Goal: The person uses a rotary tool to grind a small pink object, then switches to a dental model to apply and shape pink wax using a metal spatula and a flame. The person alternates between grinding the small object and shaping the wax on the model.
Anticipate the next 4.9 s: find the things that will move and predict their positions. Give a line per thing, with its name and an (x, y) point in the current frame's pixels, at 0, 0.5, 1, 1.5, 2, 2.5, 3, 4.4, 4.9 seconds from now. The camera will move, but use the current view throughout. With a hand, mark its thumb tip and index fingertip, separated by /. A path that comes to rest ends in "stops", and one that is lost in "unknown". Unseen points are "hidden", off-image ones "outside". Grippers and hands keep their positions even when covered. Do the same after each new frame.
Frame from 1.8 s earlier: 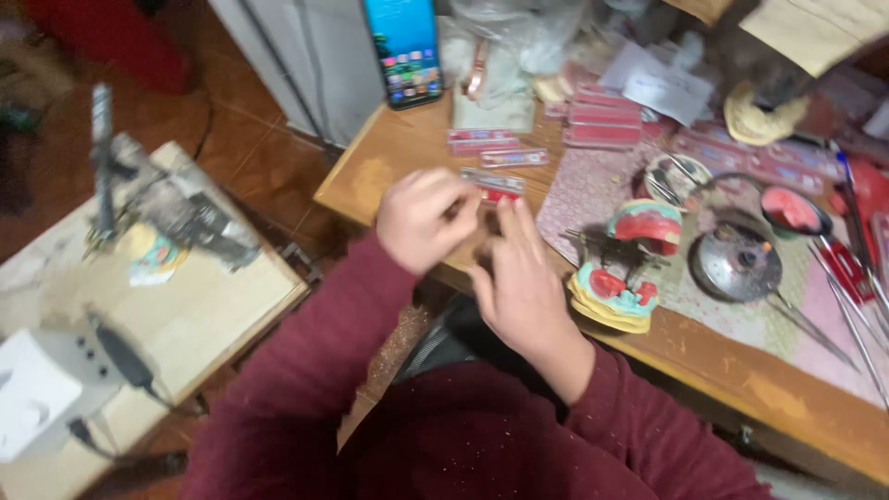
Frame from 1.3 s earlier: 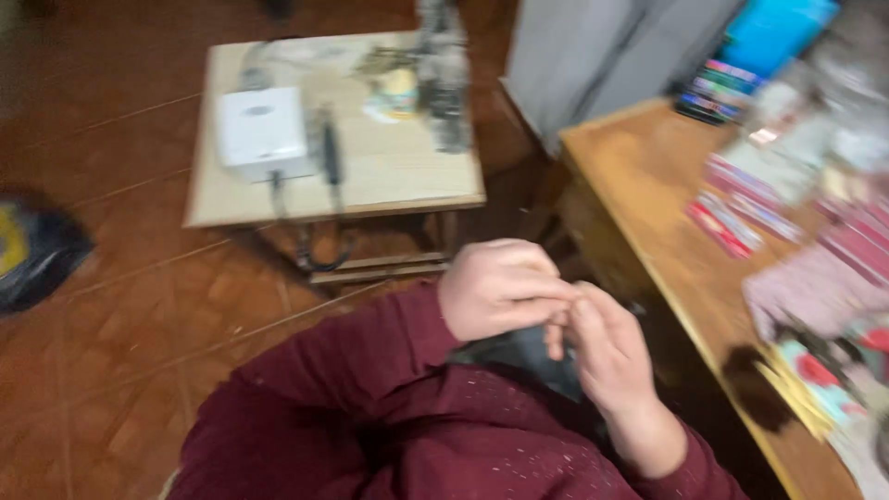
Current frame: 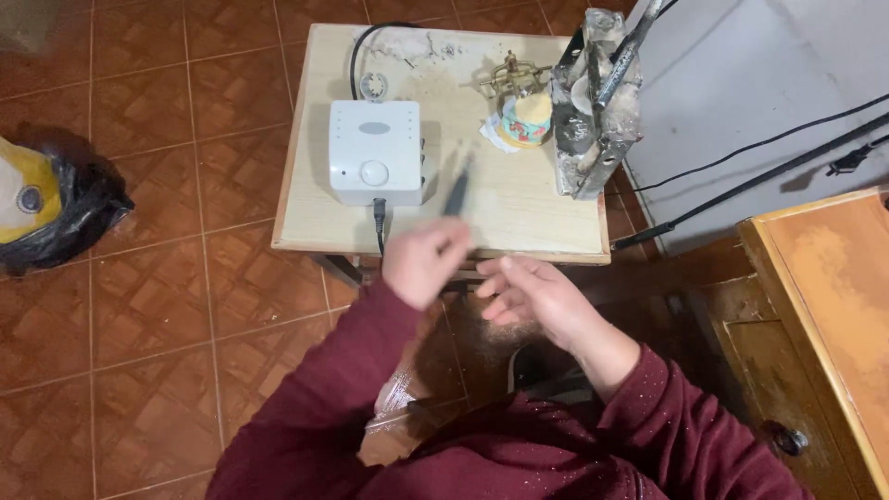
dark grey rotary handpiece with pink bur: (456, 197) (658, 277) (621, 334) (636, 350) (636, 346) (608, 364) (595, 363) (584, 360) (591, 361)
left hand: (470, 244)/(470, 244) (441, 216)/(447, 209) (467, 236)/(469, 228) (564, 352)/(579, 332) (569, 355)/(569, 340) (557, 350)/(558, 332) (561, 360)/(562, 348) (552, 355)/(548, 347) (556, 358)/(556, 349)
right hand: (507, 262)/(482, 270) (618, 269)/(614, 255) (589, 305)/(583, 335) (574, 338)/(566, 344) (573, 342)/(578, 358) (558, 370)/(573, 357) (547, 372)/(563, 359) (543, 368)/(574, 359) (548, 368)/(580, 362)

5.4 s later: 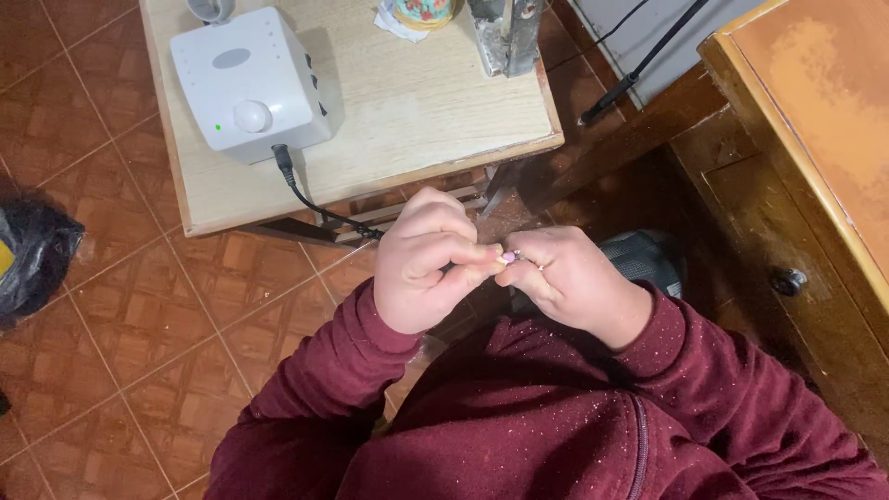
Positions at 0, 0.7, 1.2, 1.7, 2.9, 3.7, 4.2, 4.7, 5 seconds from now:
right hand: (494, 272)/(513, 270) (495, 285)/(532, 271) (493, 287)/(531, 270) (494, 279)/(531, 269) (492, 274)/(530, 265) (492, 273)/(527, 269) (491, 279)/(525, 265) (495, 280)/(515, 277) (495, 277)/(531, 266)

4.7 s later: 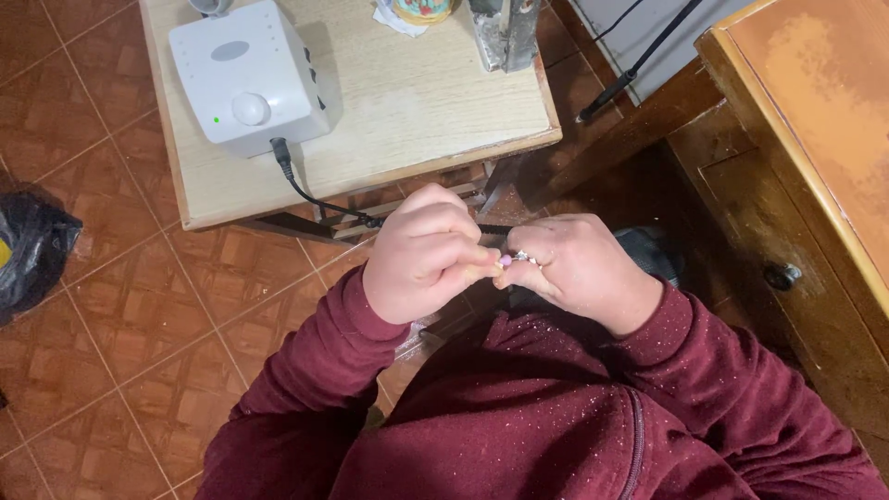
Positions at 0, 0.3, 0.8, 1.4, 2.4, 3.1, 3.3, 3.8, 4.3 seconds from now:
dark grey rotary handpiece with pink bur: (528, 258) (530, 261) (527, 258) (531, 258) (556, 237) (555, 202) (572, 195) (590, 230) (451, 145)
small denture tooth: (497, 264) (499, 265) (501, 263) (502, 260) (504, 241) hidden hidden hidden hidden
left hand: (497, 273)/(484, 261) (498, 268)/(485, 261) (500, 269)/(489, 258) (499, 266)/(490, 254) (498, 255)/(496, 241) (486, 228)/(475, 227) (389, 149)/(387, 144) (393, 174)/(384, 171) (464, 203)/(461, 205)
right hand: (496, 275)/(516, 273) (496, 273)/(531, 262) (497, 267)/(513, 273) (499, 265)/(522, 270) (509, 253)/(511, 250) (530, 216)/(542, 204) (534, 213)/(557, 190) (546, 197)/(581, 178) (560, 178)/(580, 116)

